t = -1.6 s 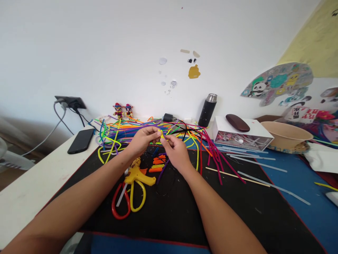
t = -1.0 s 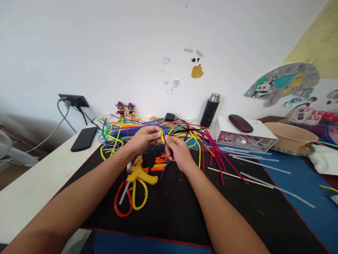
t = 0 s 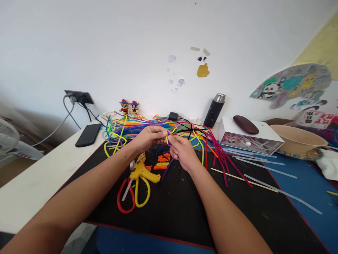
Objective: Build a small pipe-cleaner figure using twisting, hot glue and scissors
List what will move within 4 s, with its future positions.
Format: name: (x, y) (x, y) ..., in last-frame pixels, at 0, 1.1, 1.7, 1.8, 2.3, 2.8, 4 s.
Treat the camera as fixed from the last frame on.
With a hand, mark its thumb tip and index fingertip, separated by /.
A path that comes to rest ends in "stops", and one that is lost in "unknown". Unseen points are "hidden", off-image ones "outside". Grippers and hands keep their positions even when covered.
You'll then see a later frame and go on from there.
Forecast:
right hand: (169, 135)/(172, 145) (176, 130)/(170, 139) (167, 137)/(165, 144) (168, 137)/(167, 145) (168, 136)/(167, 143) (167, 137)/(166, 143) (169, 135)/(168, 143)

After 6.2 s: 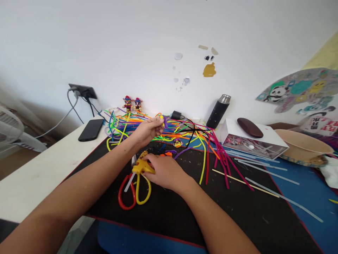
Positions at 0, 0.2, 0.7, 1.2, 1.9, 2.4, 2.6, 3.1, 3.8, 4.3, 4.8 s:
yellow and purple pipe-cleaner figure: (164, 121) (160, 116) (144, 119) (165, 140) (164, 138) (166, 140) (167, 141) (167, 143) (166, 142) (154, 126) (155, 128)
yellow hot glue gun: (142, 165) (145, 158) (170, 133) (175, 129) (174, 130) (174, 130) (174, 129) (174, 132) (175, 133) (177, 129) (174, 132)
left hand: (165, 120)/(161, 125) (162, 116)/(157, 121) (145, 118)/(143, 123) (166, 140)/(165, 143) (166, 138)/(164, 141) (169, 140)/(166, 143) (170, 142)/(168, 145) (172, 145)/(169, 148) (171, 145)/(168, 150) (156, 127)/(153, 131) (157, 128)/(154, 132)
right hand: (143, 174)/(143, 162) (147, 166)/(147, 157) (169, 135)/(173, 135) (177, 131)/(179, 131) (175, 131)/(176, 133) (175, 132)/(171, 136) (173, 132)/(170, 135) (174, 133)/(172, 139) (168, 135)/(171, 149) (180, 129)/(173, 138) (174, 133)/(169, 146)

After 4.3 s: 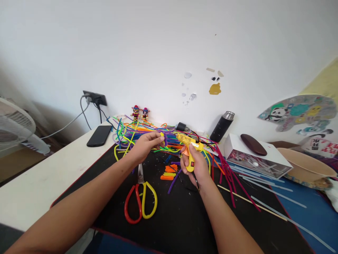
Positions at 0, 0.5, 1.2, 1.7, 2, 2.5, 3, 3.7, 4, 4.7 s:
right hand: (190, 143)/(182, 151) (184, 147)/(178, 158) (182, 147)/(179, 160) (183, 146)/(180, 161) (183, 147)/(179, 162) (182, 147)/(179, 163) (183, 147)/(180, 163) (181, 147)/(179, 165) (181, 148)/(179, 165) (182, 148)/(174, 157)

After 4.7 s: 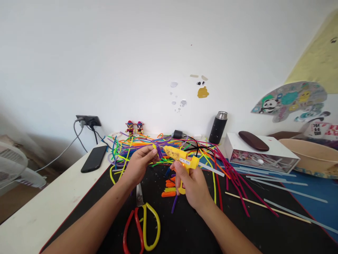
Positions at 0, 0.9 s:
right hand: (176, 161)/(170, 170) (174, 164)/(171, 179)

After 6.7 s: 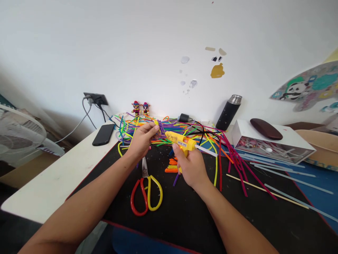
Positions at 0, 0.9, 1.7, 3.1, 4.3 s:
yellow and purple pipe-cleaner figure: (159, 126) (151, 121) (157, 126) (162, 130) (165, 134)
yellow hot glue gun: (181, 143) (172, 151) (152, 174) (152, 179) (152, 179)
left hand: (161, 127)/(159, 131) (153, 122)/(151, 125) (158, 126)/(156, 131) (164, 130)/(161, 134) (167, 134)/(164, 139)
right hand: (173, 144)/(172, 153) (165, 154)/(169, 158) (148, 184)/(161, 178) (173, 162)/(170, 161) (183, 156)/(181, 158)

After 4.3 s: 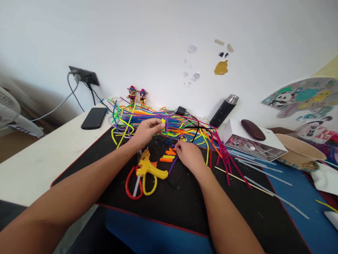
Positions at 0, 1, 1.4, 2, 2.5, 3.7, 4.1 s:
yellow and purple pipe-cleaner figure: (165, 125) (168, 128) (173, 133) (174, 134) (173, 135) (172, 136) (169, 132)
short orange pipe-cleaner piece: (174, 150) (178, 132) (179, 133) (176, 134) (176, 133) (174, 133) (171, 131)
left hand: (167, 125)/(163, 129) (172, 129)/(166, 133) (177, 135)/(172, 137) (179, 136)/(174, 137) (180, 138)/(172, 137) (177, 139)/(172, 134) (173, 133)/(168, 130)
right hand: (178, 148)/(176, 150) (181, 132)/(181, 137) (181, 130)/(181, 136) (179, 132)/(178, 137) (177, 134)/(176, 141) (176, 134)/(175, 139) (172, 136)/(170, 136)

